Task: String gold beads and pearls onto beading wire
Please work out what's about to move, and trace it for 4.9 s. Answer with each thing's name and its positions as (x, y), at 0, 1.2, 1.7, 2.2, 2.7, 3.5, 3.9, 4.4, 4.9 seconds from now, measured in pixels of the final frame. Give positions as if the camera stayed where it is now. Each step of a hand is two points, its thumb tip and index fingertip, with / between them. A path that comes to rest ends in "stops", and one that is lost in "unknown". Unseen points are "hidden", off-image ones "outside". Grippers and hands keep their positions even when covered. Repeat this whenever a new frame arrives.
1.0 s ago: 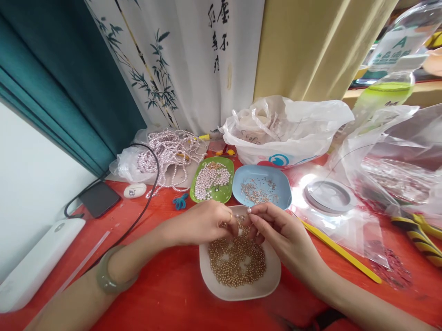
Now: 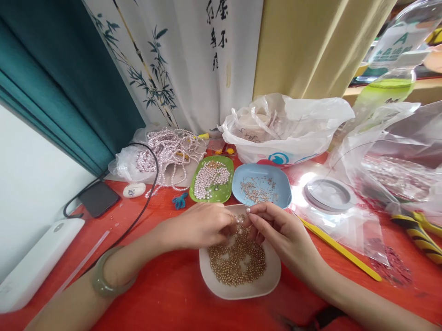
left hand: (210, 238)/(212, 241) (221, 211)/(221, 209) (221, 205)/(219, 207) (222, 208)/(219, 206) (222, 208)/(219, 205) (222, 209)/(219, 207) (222, 209)/(220, 208) (217, 193)/(222, 196) (185, 185)/(188, 185)
right hand: (234, 216)/(230, 219) (231, 222)/(232, 230) (233, 224)/(232, 232) (233, 224)/(234, 233) (232, 223)/(232, 232) (232, 223)/(233, 231) (233, 225)/(233, 233) (231, 221)/(232, 229) (232, 216)/(231, 223)

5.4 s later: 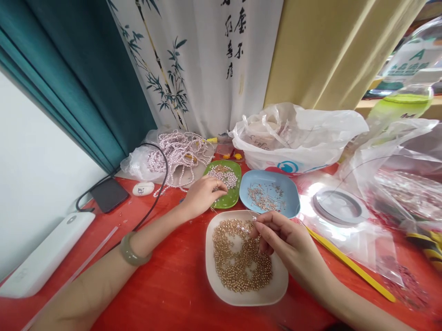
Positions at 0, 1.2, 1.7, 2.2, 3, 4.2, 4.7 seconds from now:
pale pink pearl: hidden (250, 210) (250, 212) (251, 219) stops
left hand: (210, 192)/(211, 194) (229, 212)/(229, 207) (230, 213)/(226, 209) (232, 219)/(230, 214) (194, 193)/(196, 194) (207, 228)/(210, 239) (208, 231)/(207, 238)

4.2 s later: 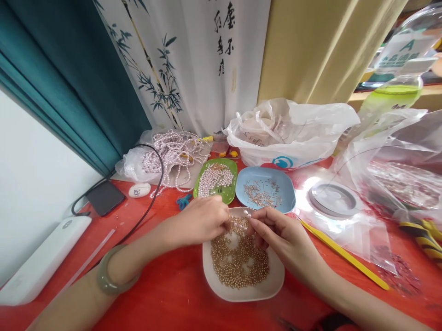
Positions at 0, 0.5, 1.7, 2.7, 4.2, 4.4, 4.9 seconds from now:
left hand: (204, 226)/(207, 236) (204, 229)/(204, 235) (222, 203)/(221, 203) (227, 210)/(224, 208) (222, 201)/(222, 202) (222, 219)/(221, 220) (198, 196)/(201, 198)

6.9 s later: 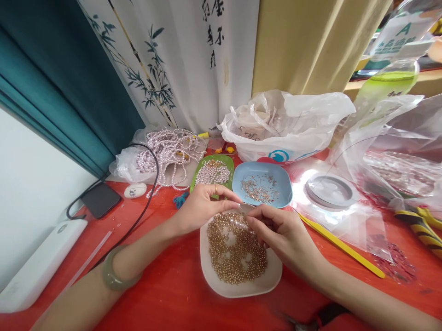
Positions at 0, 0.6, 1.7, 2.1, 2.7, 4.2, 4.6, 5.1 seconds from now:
pale pink pearl: (241, 205) (242, 206) (239, 203) (240, 205) (244, 212) stops

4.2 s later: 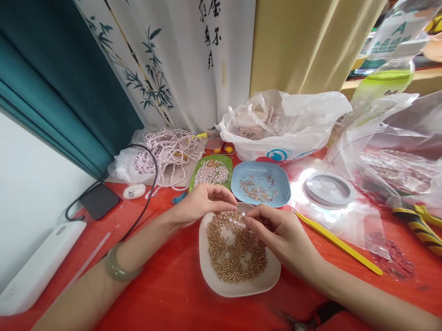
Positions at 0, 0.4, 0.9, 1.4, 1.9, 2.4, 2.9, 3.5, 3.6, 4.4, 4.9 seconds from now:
pale pink pearl: hidden hidden hidden hidden hidden hidden (233, 197) (236, 202) (236, 203) (240, 210) hidden
left hand: (218, 209)/(217, 206) (217, 208)/(217, 207) (218, 208)/(218, 207) (218, 208)/(219, 207) (199, 185)/(200, 182) (191, 188)/(193, 189) (213, 198)/(214, 196) (218, 204)/(216, 200) (218, 204)/(216, 201) (222, 207)/(220, 207) (220, 203)/(220, 206)
right hand: (230, 220)/(229, 230) (230, 219)/(230, 232) (230, 221)/(229, 231) (230, 221)/(228, 231) (228, 217)/(227, 226) (230, 214)/(227, 221) (229, 215)/(224, 221) (229, 216)/(230, 227) (229, 215)/(229, 226) (227, 217)/(222, 222) (228, 215)/(225, 223)

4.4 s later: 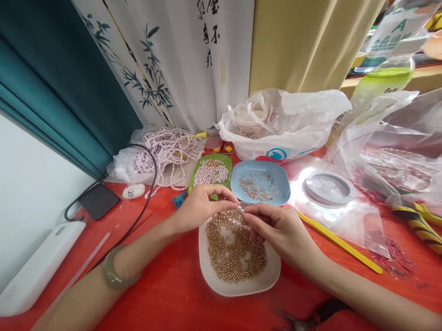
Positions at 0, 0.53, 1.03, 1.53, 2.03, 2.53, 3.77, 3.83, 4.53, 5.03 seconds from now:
left hand: (221, 206)/(219, 206) (219, 202)/(219, 205) (211, 230)/(214, 235) (210, 229)/(212, 232) (217, 213)/(217, 211) (217, 208)/(218, 208) (219, 213)/(222, 210) (219, 213)/(223, 211) (220, 218)/(226, 212) (203, 198)/(204, 201)
right hand: (226, 216)/(221, 221) (227, 215)/(224, 223) (228, 214)/(227, 222) (228, 214)/(227, 221) (228, 217)/(230, 227) (230, 221)/(231, 231) (229, 219)/(229, 229) (229, 220)/(229, 229) (228, 220)/(225, 229) (228, 216)/(230, 228)

